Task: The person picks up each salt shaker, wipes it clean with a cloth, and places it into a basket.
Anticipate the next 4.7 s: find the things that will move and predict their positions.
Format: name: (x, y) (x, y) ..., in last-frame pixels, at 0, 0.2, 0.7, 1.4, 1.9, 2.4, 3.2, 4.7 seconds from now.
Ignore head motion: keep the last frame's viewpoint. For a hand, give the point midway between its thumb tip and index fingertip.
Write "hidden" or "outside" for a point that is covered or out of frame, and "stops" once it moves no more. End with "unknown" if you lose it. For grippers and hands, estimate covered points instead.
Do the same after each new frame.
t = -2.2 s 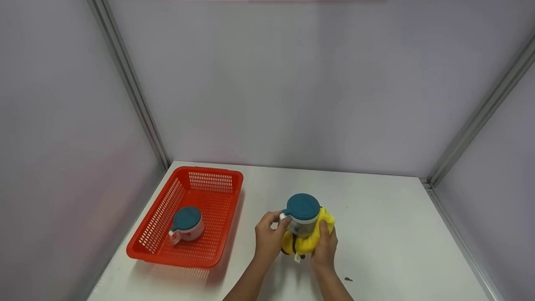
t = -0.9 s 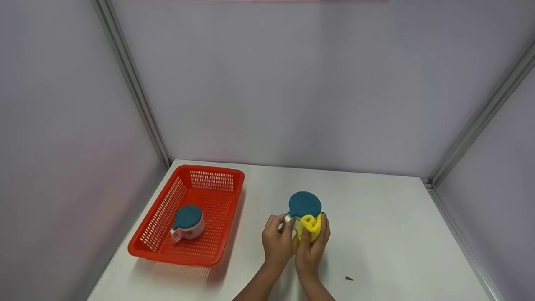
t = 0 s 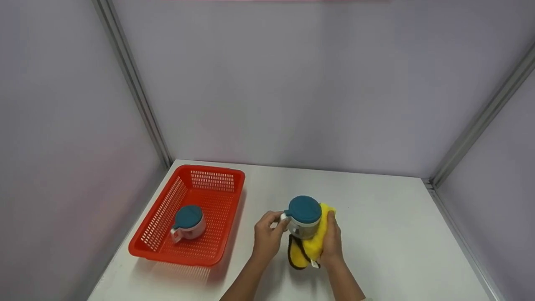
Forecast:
clear salt shaker with teal lid: (304, 217) (305, 218) (309, 226) (310, 224) (312, 222) (309, 218) (310, 218) (312, 226)
yellow cloth with dark trim: (313, 242) (314, 244) (319, 252) (316, 246) (323, 238) (324, 231) (322, 238) (323, 246)
right hand: (323, 212) (322, 212) (320, 213) (326, 212) (335, 213) (335, 215) (329, 208) (321, 206)

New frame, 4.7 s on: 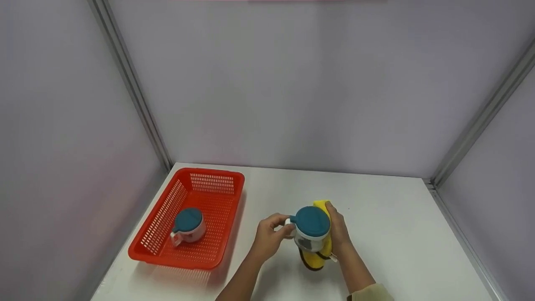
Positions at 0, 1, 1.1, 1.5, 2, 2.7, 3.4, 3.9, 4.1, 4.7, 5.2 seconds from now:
clear salt shaker with teal lid: (312, 228) (313, 235) (314, 237) (313, 238) (312, 232) (310, 225) (303, 219) (300, 215) (299, 215) (294, 214) (281, 211)
yellow cloth with dark trim: (323, 247) (329, 251) (330, 252) (329, 255) (327, 243) (328, 222) (326, 220) (315, 226) (312, 226) (309, 228) (310, 233)
left hand: (294, 224) (296, 227) (297, 229) (297, 230) (295, 226) (292, 222) (288, 219) (285, 219) (285, 219) (280, 217) (266, 214)
right hand: (321, 207) (317, 208) (316, 209) (317, 211) (323, 208) (331, 206) (330, 213) (319, 218) (316, 219) (310, 223) (309, 228)

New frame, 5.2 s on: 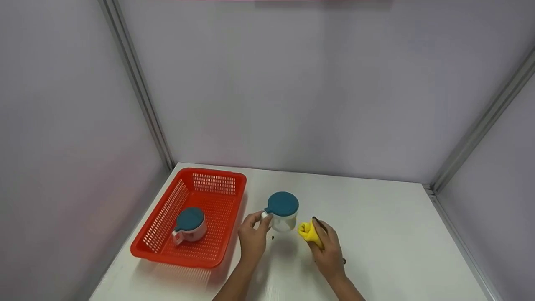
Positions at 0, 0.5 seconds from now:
clear salt shaker with teal lid: (283, 212) (253, 207)
yellow cloth with dark trim: (311, 234) (320, 252)
left hand: (268, 215) (237, 211)
right hand: (310, 229) (306, 249)

